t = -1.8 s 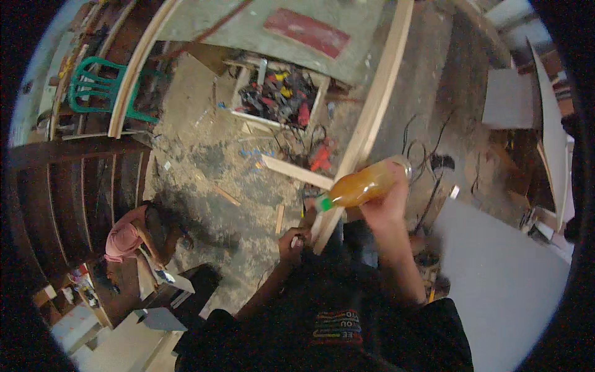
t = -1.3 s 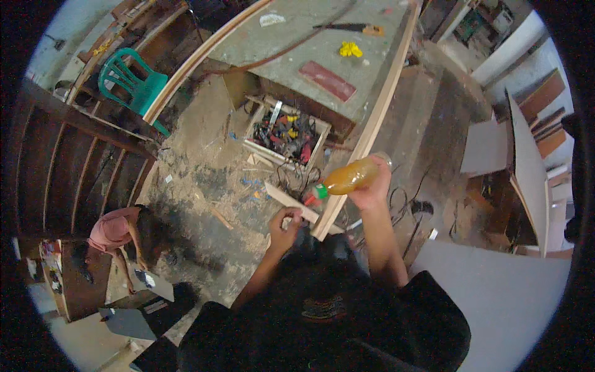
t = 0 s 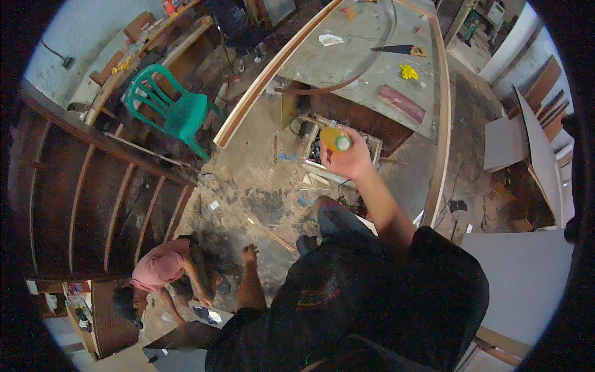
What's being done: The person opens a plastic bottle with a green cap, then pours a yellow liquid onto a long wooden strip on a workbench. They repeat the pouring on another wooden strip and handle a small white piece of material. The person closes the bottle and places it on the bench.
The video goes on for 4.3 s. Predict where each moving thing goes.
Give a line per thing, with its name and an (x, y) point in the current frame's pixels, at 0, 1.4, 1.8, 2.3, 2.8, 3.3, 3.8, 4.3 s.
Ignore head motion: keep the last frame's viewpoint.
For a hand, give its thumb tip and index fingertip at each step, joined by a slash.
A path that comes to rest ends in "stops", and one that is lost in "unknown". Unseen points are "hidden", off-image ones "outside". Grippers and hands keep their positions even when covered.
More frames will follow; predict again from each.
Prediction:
green-capped bottle of yellow liquid: (335, 140) (331, 64) (318, 58) stops
left hand: (249, 241)/(252, 240) (154, 218)/(153, 218) (187, 213)/(189, 210) (191, 156)/(194, 158) (193, 120)/(195, 122) (212, 93)/(213, 95) (260, 46)/(262, 46) (339, 6)/(346, 4)
right hand: (345, 129)/(328, 131) (340, 67)/(330, 65) (306, 90)/(302, 97) (281, 114)/(284, 116) (266, 96)/(272, 96) (264, 52)/(266, 51) (322, 45)/(331, 51) (326, 45)/(328, 47)

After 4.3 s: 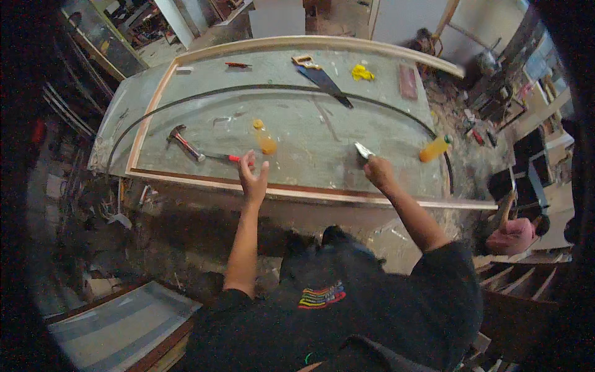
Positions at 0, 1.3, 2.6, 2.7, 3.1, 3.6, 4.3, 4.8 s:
clear glue bottle with yellow neck ring: (265, 139) (464, 233) (517, 167) (514, 162) (498, 130) (485, 95) (452, 47) (420, 37)
stained white flat piece: (364, 151) (489, 262) (522, 164) (520, 155) (515, 117) (499, 92) (445, 30) (401, 5)
yellow bottle cap: (258, 124) (485, 227) (528, 156) (525, 151) (507, 117) (493, 82) (455, 36) (421, 26)
left hand: (266, 164)/(249, 153) (471, 243)/(474, 229) (523, 171)/(520, 162) (520, 166)/(516, 158) (505, 131)/(500, 126) (493, 98)/(487, 94) (457, 43)/(449, 43) (422, 31)/(416, 35)
right hand: (367, 166)/(371, 162) (490, 267)/(490, 268) (526, 164)/(522, 163) (523, 155)/(518, 153) (517, 116)/(514, 113) (502, 91)/(499, 90) (448, 27)/(443, 26) (403, 2)/(396, 1)

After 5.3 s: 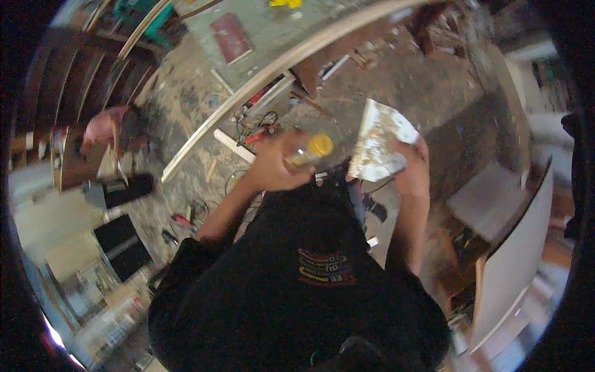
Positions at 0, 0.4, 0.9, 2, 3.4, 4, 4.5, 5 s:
clear glue bottle with yellow neck ring: (305, 153) (306, 138) (308, 119) (352, 113) (324, 109) (351, 92) (357, 85) (351, 83)
stained white flat piece: (380, 141) (370, 78) (351, 59) (347, 45) stops
yellow bottle cap: (321, 145) (320, 126) (313, 102) hidden (368, 48) (377, 40) stops
left hand: (308, 170)/(307, 136) (312, 154)/(299, 124) (328, 129)/(293, 106) (367, 123)/(356, 97) (348, 118)/(324, 94) (366, 105)/(335, 75) (367, 108)/(333, 79) (373, 101)/(336, 69)
right hand: (394, 141)/(399, 124) (383, 71)/(381, 62) (359, 46)/(354, 38) (354, 77)/(365, 76) (368, 49)/(366, 36) (378, 101)/(345, 50) (371, 94)/(343, 69) (389, 100)/(350, 61)

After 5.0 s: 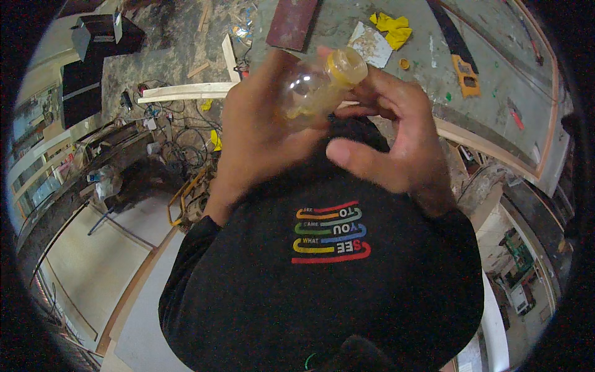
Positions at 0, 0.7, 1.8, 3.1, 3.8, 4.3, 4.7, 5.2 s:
clear glue bottle with yellow neck ring: (316, 87) (320, 88) (330, 67) (317, 66) (287, 81) (264, 141) (282, 152) (303, 129)
left hand: (327, 119)/(311, 64) (326, 125)/(302, 61) (304, 53)/(302, 9) (241, 37)/(303, 7) (152, 98)/(211, 7) (346, 106)/(340, 80) (302, 81)/(316, 58) (272, 40)/(270, 15)
right hand: (319, 138)/(322, 67) (341, 110)/(337, 89) (317, 148)/(323, 47) (286, 139)/(282, 93) (310, 139)/(339, 33) (309, 164)/(303, 85) (341, 180)/(317, 76) (346, 162)/(334, 75)

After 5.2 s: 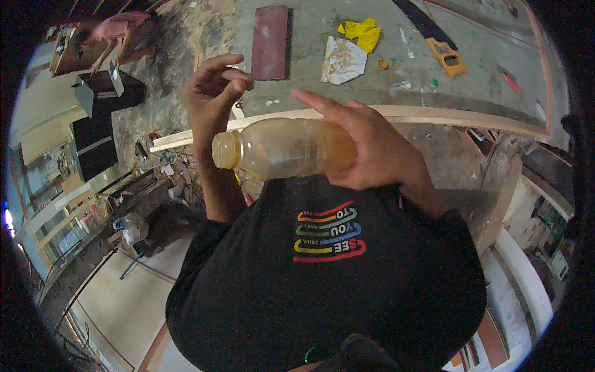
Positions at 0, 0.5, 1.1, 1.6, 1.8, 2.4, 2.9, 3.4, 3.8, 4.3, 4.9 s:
clear glue bottle with yellow neck ring: (288, 149) (325, 140) (352, 132) (344, 142) (346, 133) (347, 121) (355, 81) (382, 62) (385, 59) (372, 60) (381, 58)
left hand: (245, 79)/(240, 57) (303, 61)/(295, 37) (308, 59)/(265, 23) (301, 69)/(243, 60) (291, 77)/(239, 69) (278, 73)/(265, 65) (319, 57)/(340, 27) (377, 41)/(365, 14) (377, 38)/(358, 6) (368, 20)/(367, 7) (383, 39)/(366, 3)
right hand: (336, 170)/(302, 95) (361, 165)/(340, 104) (384, 156)/(361, 104) (379, 158)/(343, 113) (382, 152)/(349, 106) (380, 142)/(352, 93) (376, 117)/(365, 59) (378, 113)/(369, 52) (395, 125)/(360, 77) (357, 110)/(354, 52) (375, 122)/(354, 73)

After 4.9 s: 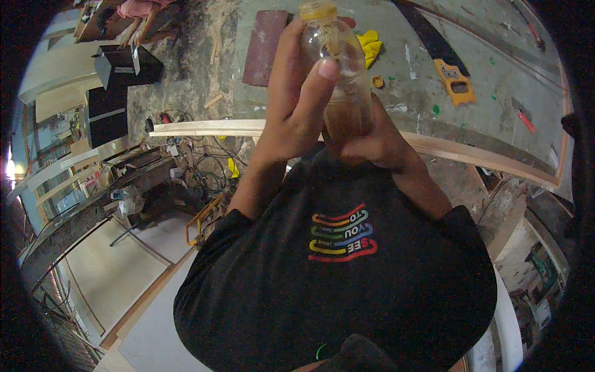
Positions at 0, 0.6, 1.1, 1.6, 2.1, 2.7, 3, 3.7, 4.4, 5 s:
clear glue bottle with yellow neck ring: (341, 82) (330, 78) (342, 70) (342, 83) (339, 106) (338, 113) (337, 117) (325, 106) (323, 103) (324, 92)
left hand: (329, 62)/(324, 17) (299, 39)/(318, 20) (323, 48)/(325, 14) (343, 68)/(338, 37) (328, 101)/(345, 60) (324, 117)/(340, 66) (313, 118)/(331, 64) (301, 106)/(221, 32) (278, 70)/(267, 76) (124, 133)/(94, 126)
right hand: (331, 151)/(321, 94) (315, 134)/(322, 69) (315, 137)/(324, 73) (335, 125)/(340, 82) (346, 164)/(333, 115) (349, 177)/(323, 123) (357, 188)/(320, 131) (354, 179)/(315, 125) (354, 181)/(320, 125) (347, 166)/(313, 118)

